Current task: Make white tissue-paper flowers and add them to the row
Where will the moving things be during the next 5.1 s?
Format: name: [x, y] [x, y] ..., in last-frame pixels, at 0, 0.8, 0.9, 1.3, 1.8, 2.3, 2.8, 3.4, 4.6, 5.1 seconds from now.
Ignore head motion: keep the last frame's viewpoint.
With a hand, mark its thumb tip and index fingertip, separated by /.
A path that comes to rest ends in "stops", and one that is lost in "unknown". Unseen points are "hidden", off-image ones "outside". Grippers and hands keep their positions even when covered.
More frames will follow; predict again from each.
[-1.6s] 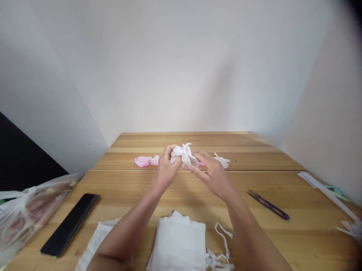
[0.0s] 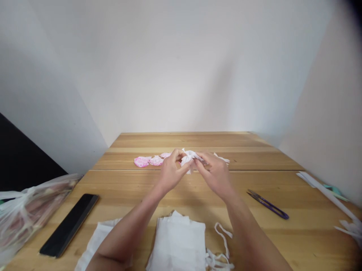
white tissue-paper flower: [188, 158] [193, 155] [193, 155] [192, 153] [191, 155] [192, 153] [193, 155] [193, 157] [190, 155] [186, 151]
left hand: [190, 160]/[186, 159] [177, 149]/[186, 152] [181, 151]/[185, 153] [186, 156]/[185, 158] [184, 153]/[184, 156] [189, 157]/[186, 156] [189, 157]/[188, 159] [185, 155]/[185, 165] [189, 157]/[185, 165] [187, 153]/[188, 162]
right hand: [197, 159]/[191, 157] [204, 156]/[199, 157] [204, 158]/[196, 160] [195, 160]/[191, 156] [197, 160]/[194, 161] [198, 158]/[195, 158] [194, 159]/[194, 157] [200, 154]/[200, 162] [199, 156]/[197, 159] [197, 156]/[196, 154]

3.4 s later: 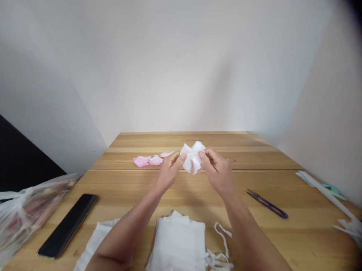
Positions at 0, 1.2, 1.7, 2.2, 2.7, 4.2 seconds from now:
white tissue-paper flower: [193, 157] [191, 154] [186, 150] [188, 149] [190, 153] [192, 157]
left hand: [186, 154]/[185, 164] [189, 157]/[185, 165] [187, 153]/[188, 161] [187, 154]/[188, 162] [187, 154]/[186, 165] [183, 153]/[185, 156]
right hand: [201, 153]/[200, 161] [199, 155]/[197, 158] [198, 156]/[196, 154] [194, 158]/[195, 160] [194, 157]/[195, 153] [196, 158]/[193, 159]

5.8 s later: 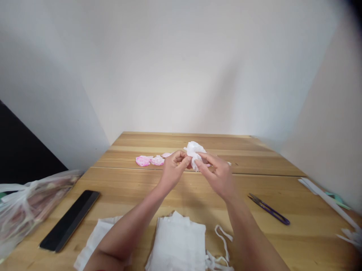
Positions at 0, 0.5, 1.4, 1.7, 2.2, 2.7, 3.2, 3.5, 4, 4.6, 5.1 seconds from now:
left hand: [191, 156]/[188, 162] [188, 154]/[187, 158] [188, 153]/[186, 161] [190, 155]/[189, 163] [194, 158]/[191, 160] [190, 154]/[189, 158] [184, 150]/[188, 158] [192, 157]/[191, 160] [192, 158]/[193, 159] [188, 156]/[185, 166] [185, 153]/[183, 163]
right hand: [197, 160]/[193, 156] [201, 157]/[195, 156] [197, 161]/[195, 158] [197, 159]/[197, 159] [202, 155]/[201, 164] [194, 162]/[194, 153] [202, 158]/[197, 157] [204, 156]/[199, 158] [202, 158]/[198, 157] [198, 162]/[198, 154] [201, 160]/[198, 158]

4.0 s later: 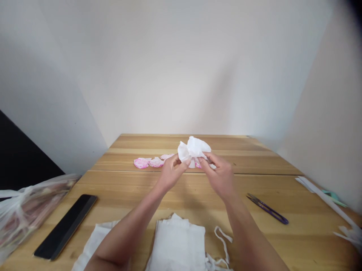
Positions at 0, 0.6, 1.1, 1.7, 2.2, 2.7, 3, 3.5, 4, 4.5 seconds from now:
white tissue-paper flower: [193, 151] [193, 152] [191, 155] [197, 158] [201, 159] [192, 153] [186, 145] [194, 163] [196, 162] [198, 159]
left hand: [190, 159]/[191, 160] [185, 157]/[182, 167] [182, 154]/[181, 165] [175, 150]/[182, 159] [189, 158]/[192, 164] [190, 161]/[188, 169] [186, 154]/[185, 166] [198, 166]/[198, 161] [199, 167]/[200, 169] [199, 166]/[192, 156]
right hand: [200, 159]/[196, 158] [195, 163]/[195, 155] [199, 161]/[195, 159] [204, 155]/[202, 160] [208, 152]/[204, 158] [212, 153]/[210, 143] [197, 158]/[194, 154] [194, 169]/[189, 168] [196, 171]/[196, 175] [196, 161]/[195, 155]

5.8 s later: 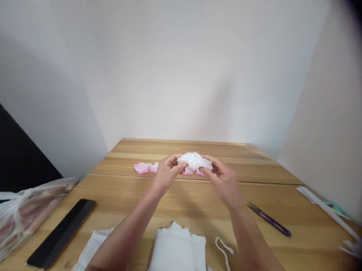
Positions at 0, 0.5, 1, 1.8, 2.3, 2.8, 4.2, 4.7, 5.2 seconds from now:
white tissue-paper flower: [195, 162] [195, 166] [195, 166] [194, 163] [193, 166] [196, 168] [200, 174] [198, 163] [196, 161]
left hand: [189, 163]/[186, 159] [192, 167]/[191, 166] [192, 166]/[191, 160] [195, 170]/[197, 171] [193, 171]/[194, 171] [196, 175]/[198, 175] [195, 172]/[194, 179] [191, 171]/[195, 173] [186, 168]/[192, 173]
right hand: [200, 167]/[198, 158] [199, 169]/[194, 164] [201, 169]/[195, 165] [205, 166]/[203, 154] [200, 172]/[194, 167] [199, 172]/[195, 171] [200, 175]/[197, 178] [201, 174]/[201, 181] [198, 174]/[203, 182]

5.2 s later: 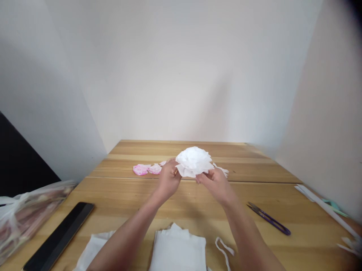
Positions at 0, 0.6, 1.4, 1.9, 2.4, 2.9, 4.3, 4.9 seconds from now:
white tissue-paper flower: [194, 162] [194, 162] [202, 174] [197, 188] [190, 191] [197, 219] [194, 223] [193, 222]
left hand: [184, 169]/[190, 173] [183, 167]/[189, 174] [194, 180]/[194, 183] [189, 188]/[192, 186] [182, 189]/[184, 189] [194, 220]/[192, 224] [191, 225]/[190, 225] [194, 229]/[189, 228]
right hand: [196, 174]/[200, 183] [194, 173]/[201, 185] [199, 185]/[200, 187] [202, 197]/[203, 204] [195, 199]/[191, 202] [202, 223]/[197, 219] [202, 230]/[194, 221] [202, 229]/[196, 226]

